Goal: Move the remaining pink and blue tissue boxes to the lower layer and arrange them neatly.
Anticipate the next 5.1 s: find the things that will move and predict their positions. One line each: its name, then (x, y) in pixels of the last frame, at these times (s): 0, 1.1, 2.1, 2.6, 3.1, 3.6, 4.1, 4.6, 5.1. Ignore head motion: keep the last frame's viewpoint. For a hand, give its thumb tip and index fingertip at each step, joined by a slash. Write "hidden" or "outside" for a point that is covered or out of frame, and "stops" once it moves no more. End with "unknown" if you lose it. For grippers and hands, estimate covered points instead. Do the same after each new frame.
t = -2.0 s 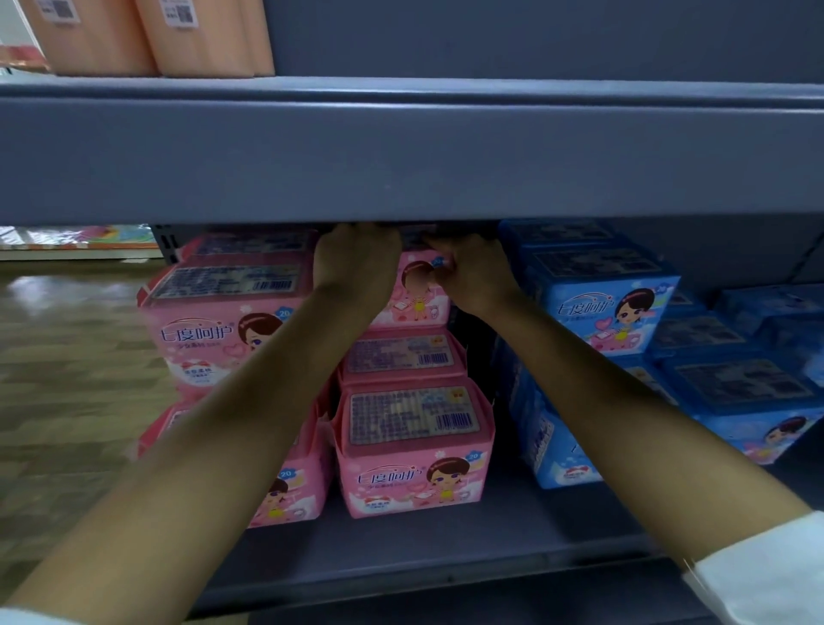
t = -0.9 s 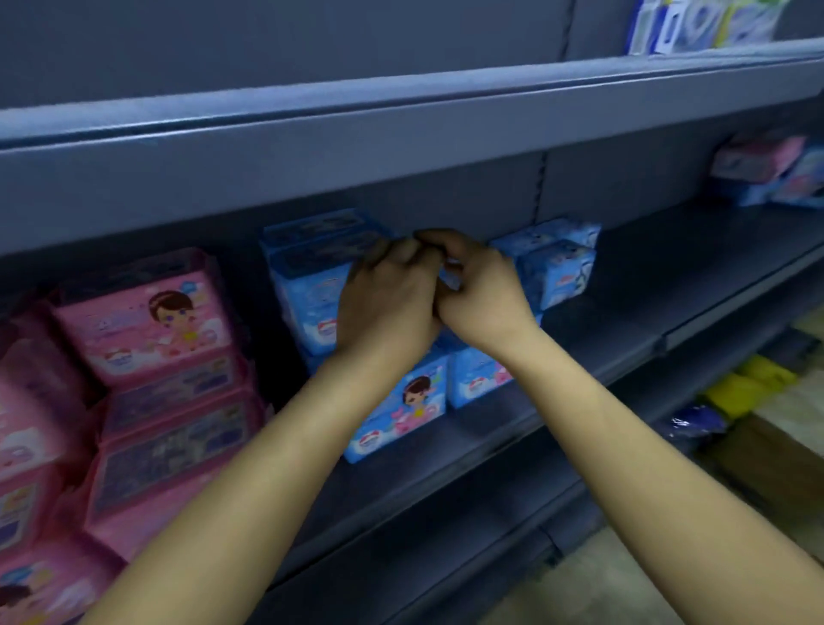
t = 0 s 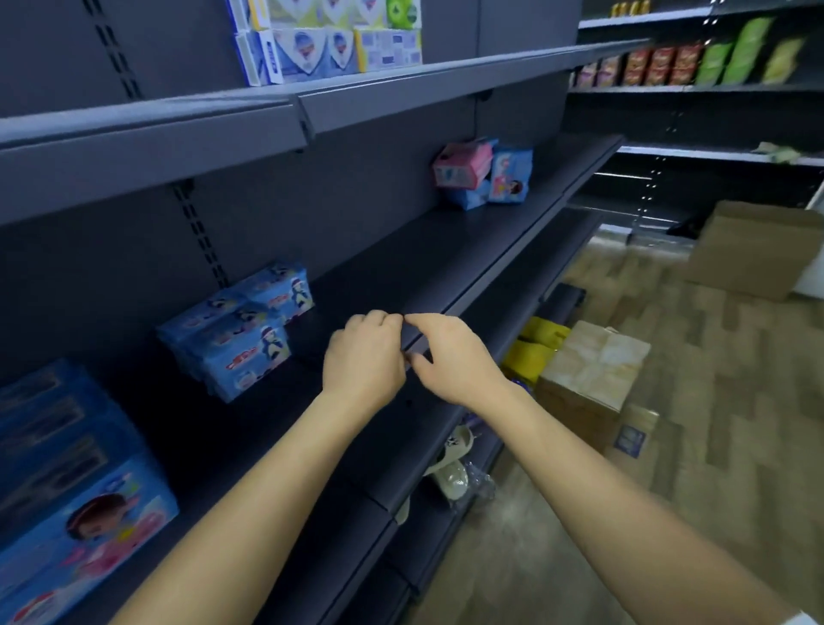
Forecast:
pink tissue pack with cartoon girl: (462, 165) (462, 165) (472, 165) (466, 166) (464, 171) (454, 199) (422, 222) (388, 268) (334, 351)
left hand: (398, 342)/(397, 318) (504, 232)/(495, 229) (472, 152)/(473, 177) (472, 159)/(466, 171) (480, 176)/(463, 177) (457, 198)/(478, 207) (426, 228)/(416, 224) (407, 276)/(355, 229) (361, 348)/(299, 320)
right hand: (417, 351)/(409, 328) (509, 244)/(499, 227) (490, 165)/(498, 148) (498, 155)/(490, 164) (486, 168)/(481, 158) (505, 195)/(469, 173) (459, 169)/(441, 189) (417, 261)/(390, 233) (374, 340)/(326, 300)

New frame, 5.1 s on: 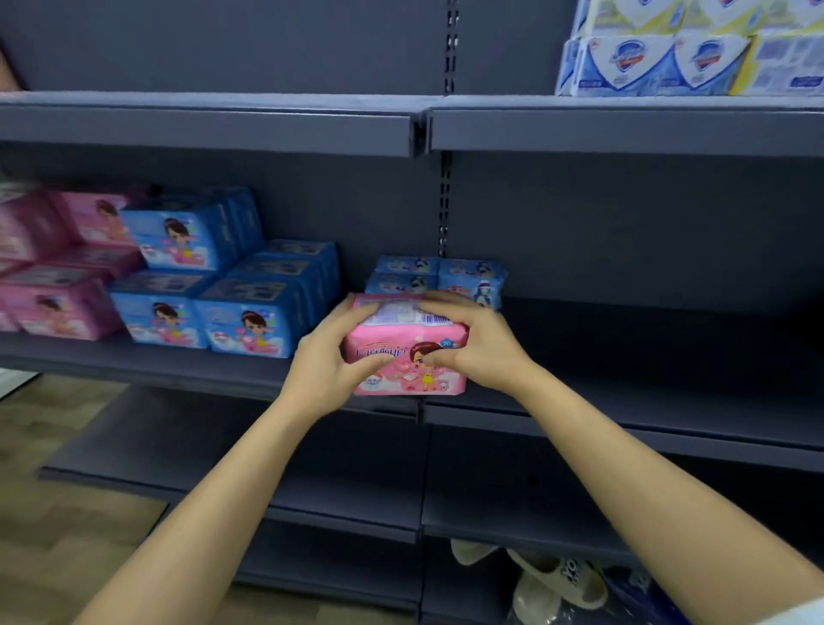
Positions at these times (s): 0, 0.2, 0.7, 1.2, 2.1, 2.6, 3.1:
pink tissue pack with cartoon girl: (406, 347) (339, 342) (207, 297) (149, 277) (59, 244) (81, 238) (79, 234)
left hand: (394, 355)/(377, 300) (326, 350)/(306, 295) (197, 291)/(170, 247) (129, 265)/(105, 224) (27, 237)/(13, 202) unknown
right hand: (420, 362)/(416, 302) (351, 356)/(346, 295) (207, 295)/(206, 244) (138, 267)/(138, 225) (39, 240)/(55, 206) (65, 232)/(79, 202) (59, 229)/(83, 184)

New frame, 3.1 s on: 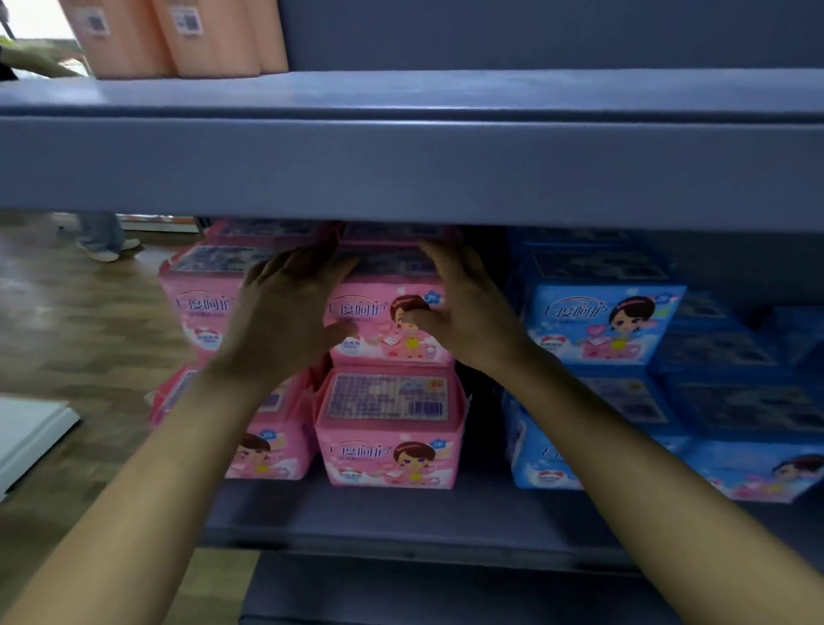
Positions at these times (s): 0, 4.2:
left hand: (345, 340)/(343, 260) outside
right hand: (399, 310)/(421, 230) outside

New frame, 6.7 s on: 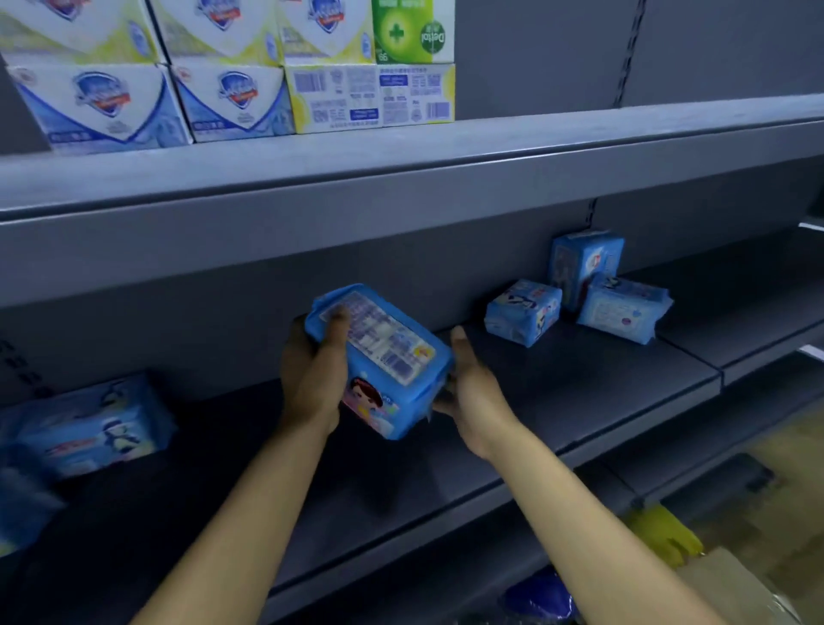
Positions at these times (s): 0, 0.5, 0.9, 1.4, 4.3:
blue tissue pack with cartoon girl: (380, 360) (317, 418) (278, 484) outside outside
left hand: (339, 308)/(339, 314) (274, 378)/(249, 333) (280, 487)/(209, 410) outside outside
right hand: (443, 331)/(409, 348) (339, 440)/(345, 364) (297, 490)/(294, 409) outside/(25, 557) outside

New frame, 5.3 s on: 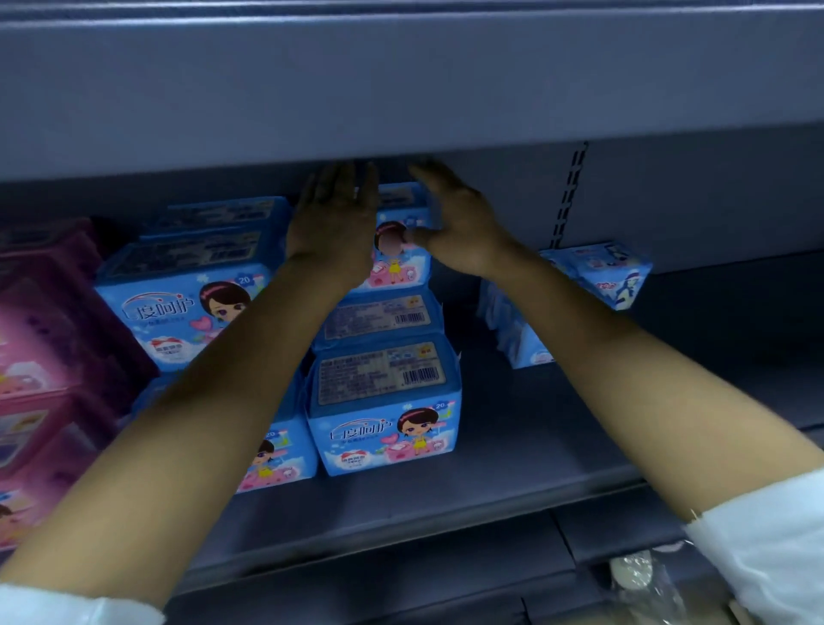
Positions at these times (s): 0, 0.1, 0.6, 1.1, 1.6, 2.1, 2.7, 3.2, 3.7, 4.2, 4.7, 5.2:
blue tissue pack with cartoon girl: (390, 241) (398, 239) (355, 243) stops
small blue tissue pack: outside outside outside outside outside outside outside outside outside (814, 280) (735, 304) (658, 307)
left hand: (363, 246)/(361, 157) (394, 242)/(390, 154) (616, 291)/(615, 227) outside outside outside outside outside outside (817, 281)/(802, 244) (735, 304)/(711, 266) (655, 321)/(617, 256)
right hand: (406, 228)/(416, 161) (446, 217)/(450, 163) (618, 290)/(612, 249) outside outside outside outside outside outside outside/(823, 245) (757, 302)/(732, 273) (684, 306)/(661, 276)

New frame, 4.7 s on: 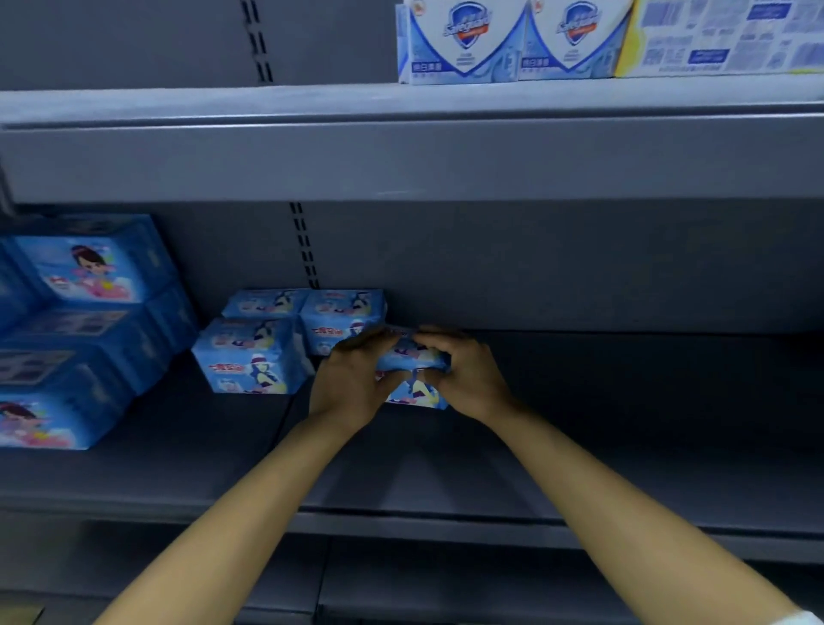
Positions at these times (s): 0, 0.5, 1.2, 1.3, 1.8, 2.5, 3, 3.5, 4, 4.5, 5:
small blue tissue pack: (412, 370) (338, 359) (318, 355) (316, 355) (316, 355) (325, 355) hidden hidden hidden hidden hidden
left hand: (404, 369)/(397, 327) (331, 372)/(308, 303) (300, 378)/(297, 306) (293, 377)/(296, 307) (303, 375)/(302, 305) (487, 375)/(493, 307) (724, 427)/(737, 357) outside outside outside outside
right hand: (427, 371)/(410, 337) (365, 363)/(355, 329) (327, 376)/(332, 315) (327, 374)/(332, 313) (327, 373)/(334, 311) (483, 368)/(490, 325) (727, 405)/(729, 366) outside outside outside outside

